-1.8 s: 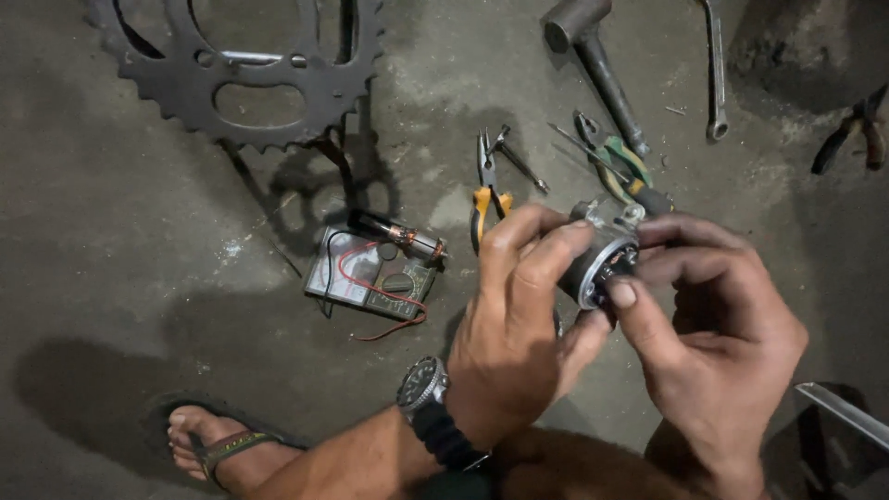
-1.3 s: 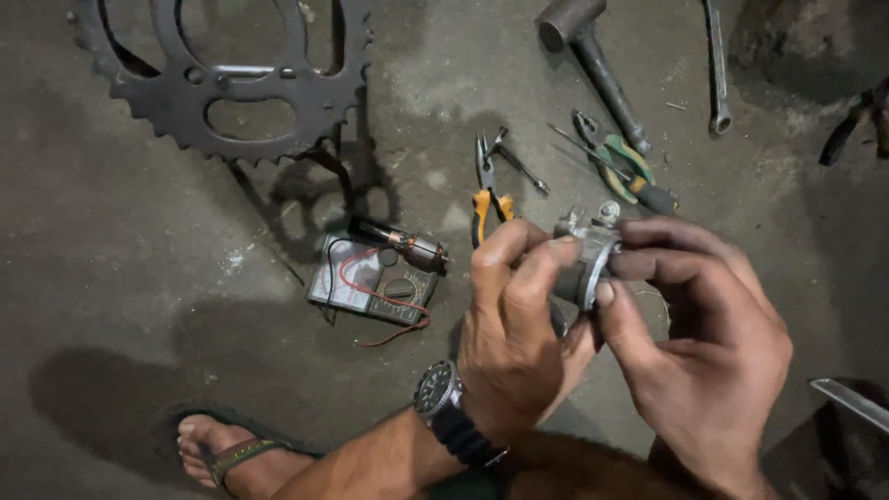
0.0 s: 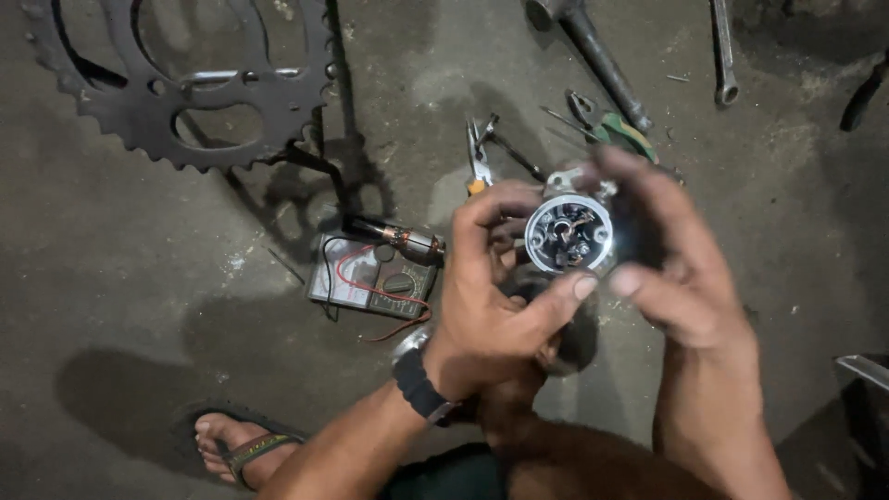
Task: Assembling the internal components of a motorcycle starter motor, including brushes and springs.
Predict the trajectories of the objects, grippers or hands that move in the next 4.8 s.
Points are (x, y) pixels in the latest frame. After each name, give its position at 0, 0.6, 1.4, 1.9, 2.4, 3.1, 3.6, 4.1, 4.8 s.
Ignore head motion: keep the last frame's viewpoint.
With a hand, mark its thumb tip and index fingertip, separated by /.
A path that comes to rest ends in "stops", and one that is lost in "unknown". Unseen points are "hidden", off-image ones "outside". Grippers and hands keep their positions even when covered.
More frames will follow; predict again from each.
round metal starter motor end cap with brushes: (569, 231) (558, 222) (542, 223) (545, 231) (542, 241) (537, 251) stops
left hand: (584, 283)/(530, 203) (581, 261)/(547, 216) (535, 249)/(517, 230) (534, 255)/(524, 222) (523, 229)/(537, 209) (525, 229)/(515, 227) (504, 229)/(508, 221) (501, 232)/(509, 224) (508, 231)/(508, 230)
right hand: (616, 279)/(607, 157) (553, 254)/(598, 161) (531, 249)/(580, 163) (537, 267)/(573, 174) (534, 277)/(561, 174) (523, 292)/(544, 181) (521, 299)/(539, 186) (523, 295)/(540, 185) (518, 295)/(534, 181)

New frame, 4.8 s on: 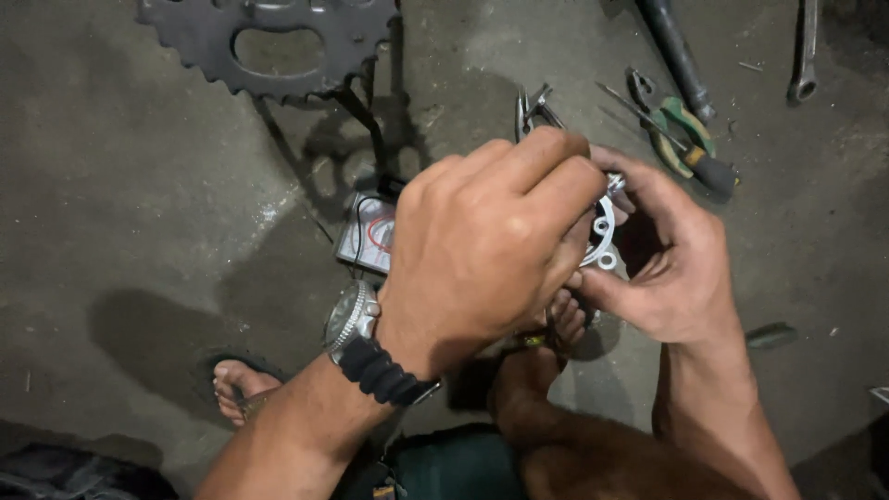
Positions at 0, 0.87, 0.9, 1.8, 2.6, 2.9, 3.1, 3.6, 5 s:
round metal starter motor end cap with brushes: (592, 222) (588, 214) (592, 216) (610, 190) (618, 189) (611, 185) (613, 180) (623, 179) (616, 201)
left hand: (572, 194)/(574, 193) (566, 206)/(574, 160) (567, 208)/(574, 161) (611, 239)/(571, 173) (609, 228)/(574, 176) (604, 226)/(568, 174) (598, 220)/(561, 170) (592, 212)/(563, 164) (591, 196)/(570, 192)
right hand: (565, 269)/(597, 151) (585, 263)/(616, 140) (586, 264)/(617, 141) (626, 216)/(640, 208) (630, 203)/(641, 204) (624, 195)/(636, 202) (639, 208)/(627, 189) (626, 212)/(637, 183) (586, 230)/(676, 151)

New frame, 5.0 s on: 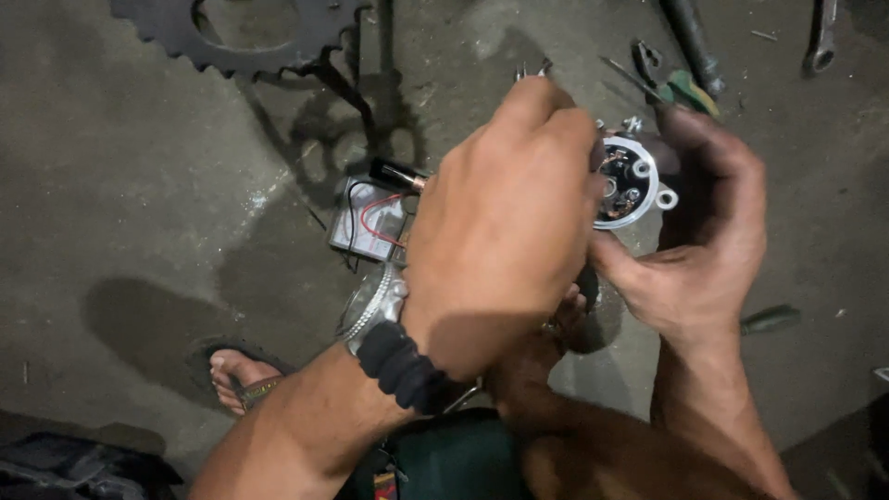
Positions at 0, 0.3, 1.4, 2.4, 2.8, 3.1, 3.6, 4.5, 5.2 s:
round metal starter motor end cap with brushes: (618, 181) (614, 183) (605, 181) (603, 186) (601, 185) (597, 188) (603, 186) (647, 207) (642, 207)
left hand: (591, 176)/(568, 172) (570, 186)/(550, 180) (569, 172)/(576, 138) (554, 168)/(556, 167) (554, 165)/(551, 170) (567, 170)/(558, 173) (557, 171)/(560, 173) (634, 186)/(623, 190) (599, 186)/(601, 193)
right hand: (586, 213)/(685, 125) (582, 213)/(678, 133) (583, 232)/(666, 136) (572, 246)/(659, 148) (569, 224)/(661, 156) (571, 233)/(661, 160) (567, 249)/(653, 167) (604, 209)/(707, 190) (622, 212)/(682, 188)

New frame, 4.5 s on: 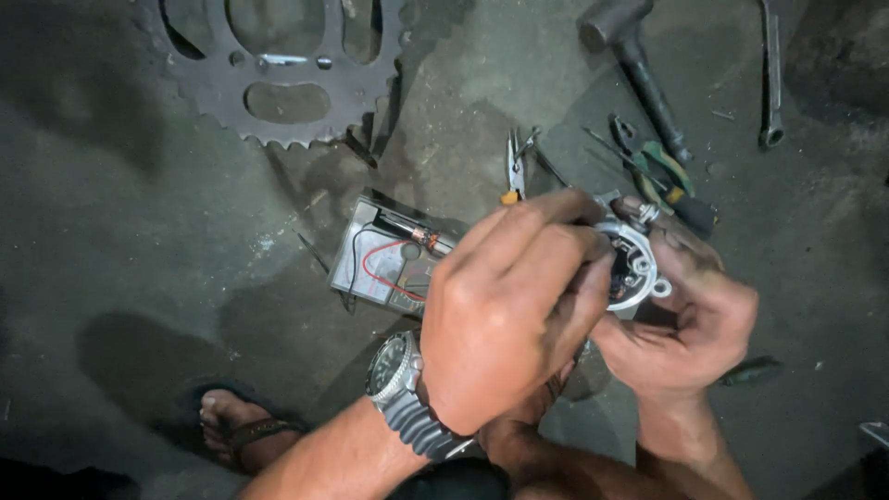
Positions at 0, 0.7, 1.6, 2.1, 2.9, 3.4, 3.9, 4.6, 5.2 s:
round metal starter motor end cap with brushes: (620, 264) (615, 264) (628, 260) (620, 217) (617, 207) (610, 208) stops
left hand: (605, 249)/(597, 251) (577, 247)/(579, 253) (590, 244)/(602, 200) (568, 227)/(569, 191) (580, 243)/(566, 204) (577, 239)/(563, 202) (581, 240)/(561, 200) (570, 233)/(560, 197) (571, 239)/(556, 201)
right hand: (586, 262)/(671, 250) (602, 266)/(650, 248) (613, 310)/(672, 226) (665, 283)/(701, 248) (605, 222)/(616, 229) (598, 229)/(602, 222) (611, 221)/(603, 212) (613, 228)/(593, 206) (606, 228)/(599, 217)

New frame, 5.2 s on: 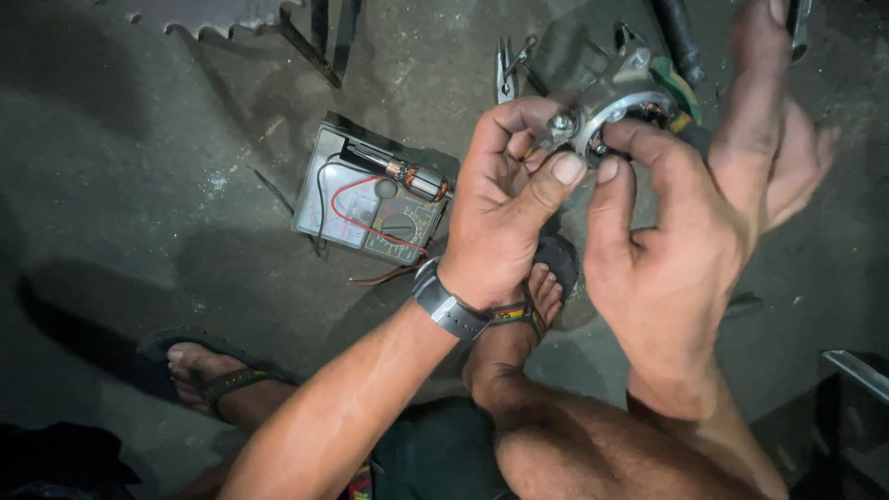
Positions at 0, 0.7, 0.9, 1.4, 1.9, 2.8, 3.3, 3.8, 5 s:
round metal starter motor end cap with brushes: (622, 114) (622, 108) (616, 112) (609, 117) (587, 116) (547, 105) (537, 79) (594, 111) (620, 114)
long screwdriver with black and yellow handle: (611, 65) (611, 65) (611, 65) (611, 65) (611, 65) (611, 65) (611, 65) hidden (772, 264)
left hand: (573, 164)/(556, 117) (574, 169)/(555, 123) (572, 167)/(554, 121) (566, 161)/(552, 116) (548, 156)/(548, 80) (515, 133)/(516, 69) (479, 96)/(493, 30) (519, 101)/(611, 103) (537, 116)/(614, 127)
right hand: (619, 149)/(607, 136) (607, 139)/(617, 149) (599, 137)/(607, 151) (600, 150)/(590, 136) (660, 152)/(684, 114) (816, 110)/(820, 81) (628, 88)/(648, 64) (888, 130)/outside (693, 211)/(722, 229)

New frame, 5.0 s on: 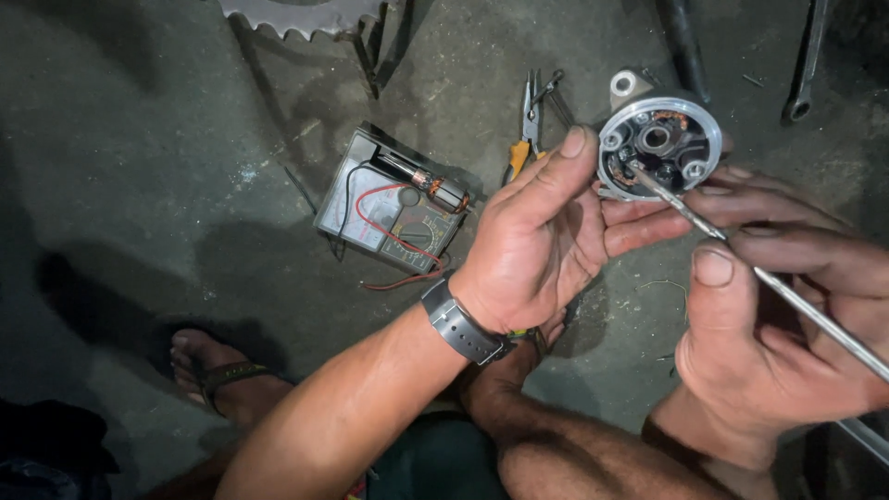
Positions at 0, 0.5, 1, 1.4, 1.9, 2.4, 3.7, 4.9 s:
round metal starter motor end cap with brushes: (658, 143) (663, 140) (664, 136) (667, 137) (644, 129) (645, 132) (641, 129) (619, 100)
long screwdriver with black and yellow handle: (785, 292) (785, 295) (775, 294) (778, 296) (824, 286) (792, 277) (781, 291) (675, 196)
left hand: (581, 138)/(652, 153) (591, 148)/(636, 126) (589, 148)/(633, 119) (588, 149)/(632, 115) (576, 140)/(638, 124) (574, 140)/(626, 115) (573, 138)/(618, 99) (557, 118)/(584, 78)
right hand: (725, 231)/(748, 250) (711, 236)/(713, 253) (703, 230)/(696, 244) (708, 235)/(691, 237) (760, 253)/(750, 251) (716, 225)/(736, 237) (706, 224)/(714, 227) (717, 182)/(729, 179)

